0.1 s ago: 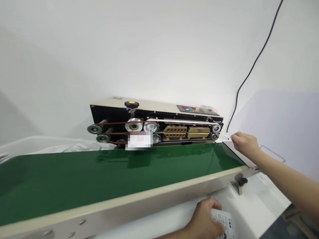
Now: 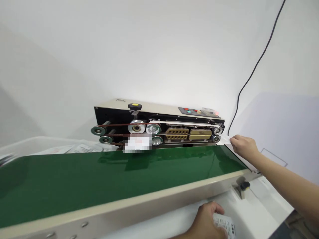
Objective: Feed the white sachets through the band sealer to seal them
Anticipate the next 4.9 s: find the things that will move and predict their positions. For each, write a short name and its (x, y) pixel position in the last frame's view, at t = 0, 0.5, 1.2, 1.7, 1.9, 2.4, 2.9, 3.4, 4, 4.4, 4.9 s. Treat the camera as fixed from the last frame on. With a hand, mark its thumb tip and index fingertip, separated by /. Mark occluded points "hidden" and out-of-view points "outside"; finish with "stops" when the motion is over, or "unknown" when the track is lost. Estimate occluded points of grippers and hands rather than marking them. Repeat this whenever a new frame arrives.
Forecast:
white sachet: (225, 138) (217, 140) (204, 149) stops
white sachet: (225, 226) (225, 222) (231, 232) (229, 229) (231, 227) (277, 203) (245, 144) (265, 213) (264, 191) (264, 179) (227, 139)
left hand: outside/(222, 215) outside/(223, 215) (225, 238)/(221, 212) (230, 229)/(223, 207) (232, 229)/(224, 207) (231, 233)/(225, 212) (225, 236)/(224, 214) (226, 236)/(223, 214) (224, 228)/(220, 212) (226, 228)/(220, 212) (225, 232)/(222, 214)
right hand: (236, 141)/(235, 144) (225, 143)/(226, 145) (242, 178)/(243, 171) (232, 232)/(236, 238) (236, 226)/(241, 238) (285, 211)/(287, 219) (256, 149)/(252, 151) (280, 202)/(277, 210) unknown

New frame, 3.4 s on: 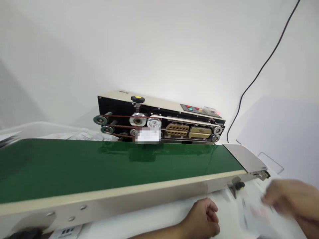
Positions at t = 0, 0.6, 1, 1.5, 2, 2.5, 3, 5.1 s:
white sachet: (257, 214) (257, 191) (257, 179) (225, 140) (221, 139) (216, 139) (46, 141) (46, 141)
left hand: (217, 234)/(216, 213) (216, 226)/(212, 211) (217, 226)/(213, 210) (216, 230)/(214, 212) (215, 233)/(215, 213) (216, 235)/(215, 213) (216, 235)/(216, 214) unknown

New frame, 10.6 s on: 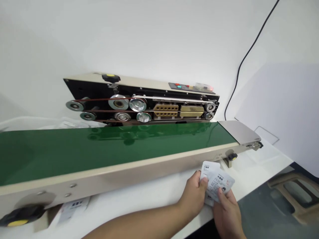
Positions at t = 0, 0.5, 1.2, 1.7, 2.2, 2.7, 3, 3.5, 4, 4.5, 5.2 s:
white sachet: (221, 185) (264, 139) (211, 113) (204, 115) (51, 127) stops
white sachet: (209, 173) (210, 174) (210, 173) (209, 174) (209, 177) (215, 182) (217, 181) (245, 181) (226, 113) (217, 116) (210, 116)
white sachet: (208, 195) (212, 189) (214, 184) (213, 185) (213, 193) (213, 199) (215, 201) (216, 207) (217, 195) (217, 193) (218, 192)
left hand: (209, 174)/(210, 177) (208, 179)/(208, 181) (205, 182)/(206, 183) (207, 181)/(208, 181) (208, 180)/(209, 182) (210, 183)/(212, 185) (212, 187)/(214, 189) (213, 196)/(216, 190) (211, 196)/(215, 189) (211, 195)/(214, 189) (212, 196)/(217, 188)
right hand: (219, 183)/(216, 172) (261, 140)/(259, 144) (221, 114)/(222, 114) (214, 114)/(214, 116) (226, 137)/(230, 132) (223, 179)/(221, 187) (220, 184)/(217, 183) (248, 180)/(246, 181) (231, 117)/(231, 115) (224, 117)/(225, 115) (216, 114)/(217, 114)

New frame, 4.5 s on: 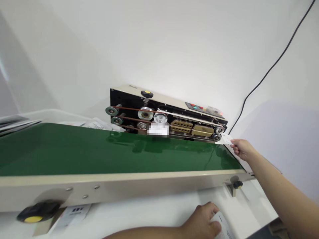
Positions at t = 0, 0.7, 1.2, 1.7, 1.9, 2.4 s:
white sachet: (226, 140) (219, 139) (214, 139) (204, 138) stops
white sachet: (223, 226) (223, 225) (223, 226) (217, 217) (218, 219) (241, 216)
left hand: (216, 227)/(219, 221) (217, 228)/(222, 220) (218, 228)/(221, 219) (214, 213)/(213, 198) (215, 212)/(214, 199) (225, 208)/(218, 205)
right hand: (231, 142)/(232, 141) (224, 138)/(225, 138) (220, 140)/(220, 139) (235, 229)/(241, 217) (218, 230)/(219, 231) (245, 221)/(241, 229)

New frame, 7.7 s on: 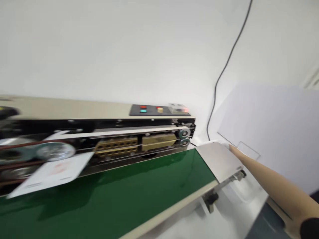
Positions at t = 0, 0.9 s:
right hand: (227, 146)/(228, 145) (255, 151)/(258, 152)

